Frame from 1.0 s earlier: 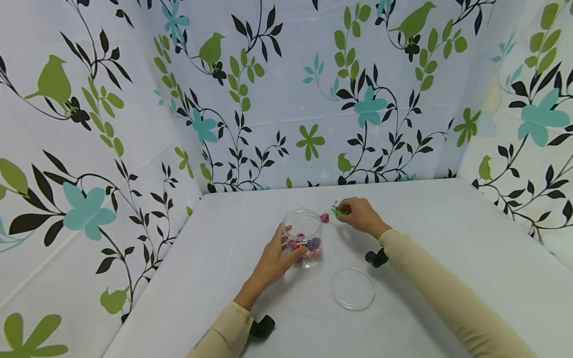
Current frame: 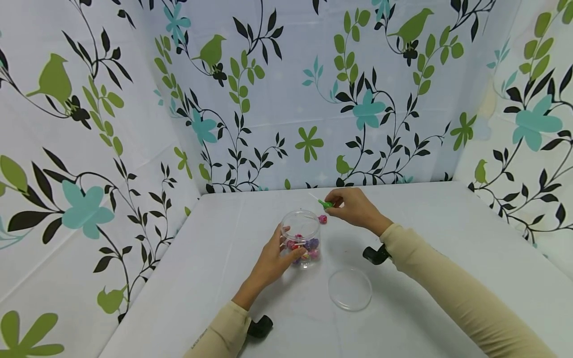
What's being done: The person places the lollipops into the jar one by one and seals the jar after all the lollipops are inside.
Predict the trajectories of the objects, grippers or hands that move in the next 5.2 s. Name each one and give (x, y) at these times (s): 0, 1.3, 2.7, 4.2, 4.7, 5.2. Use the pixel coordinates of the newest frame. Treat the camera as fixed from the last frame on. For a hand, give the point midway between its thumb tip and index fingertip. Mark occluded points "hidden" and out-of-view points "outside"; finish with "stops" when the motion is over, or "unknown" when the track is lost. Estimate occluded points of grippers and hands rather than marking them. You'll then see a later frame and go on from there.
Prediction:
green lollipop: (327, 205) (308, 217) (300, 243) stops
right hand: (321, 208) (302, 220) (327, 208) (319, 217) (317, 220) (319, 222)

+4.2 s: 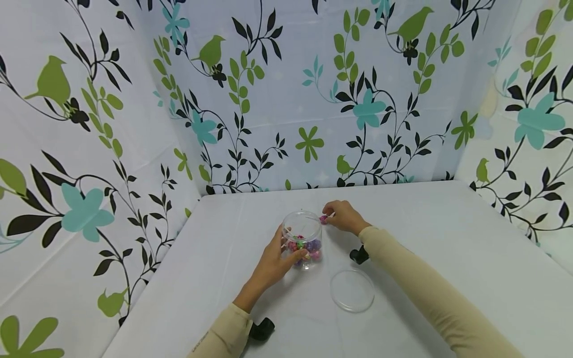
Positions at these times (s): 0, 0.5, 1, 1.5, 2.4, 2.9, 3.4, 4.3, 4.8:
pink lollipop: (323, 219) (323, 218) (325, 217) (326, 215) (317, 207) (311, 213) (306, 233) stops
right hand: (320, 218) (318, 220) (320, 222) (321, 216) (311, 209) (305, 216) (308, 211) (332, 204) (334, 205)

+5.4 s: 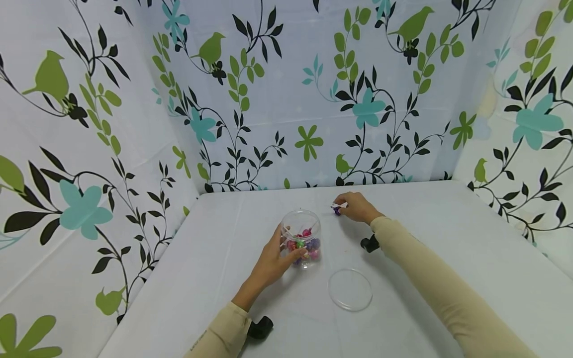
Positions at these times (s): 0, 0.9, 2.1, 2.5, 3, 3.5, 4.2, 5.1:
purple lollipop: (338, 210) (340, 214) (332, 203) (323, 204) (313, 209) hidden hidden hidden
right hand: (332, 207) (335, 216) (326, 206) (317, 207) (307, 212) (304, 211) (327, 234) (339, 278)

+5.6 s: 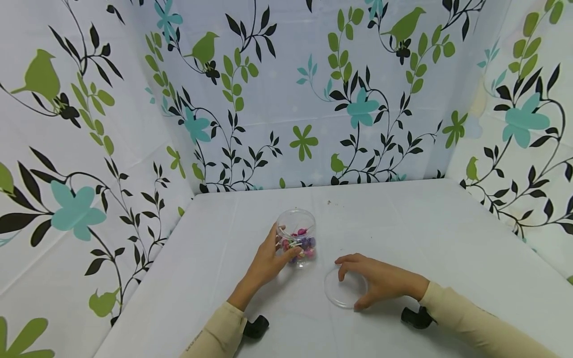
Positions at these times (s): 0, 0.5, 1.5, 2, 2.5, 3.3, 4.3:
clear round jar lid: (346, 286) (345, 266) (313, 233) stops
clear plastic jar: (296, 238) (301, 243) (311, 253) stops
right hand: (343, 295) (339, 273) (308, 241) (307, 241) (309, 241) (302, 244) (294, 245)

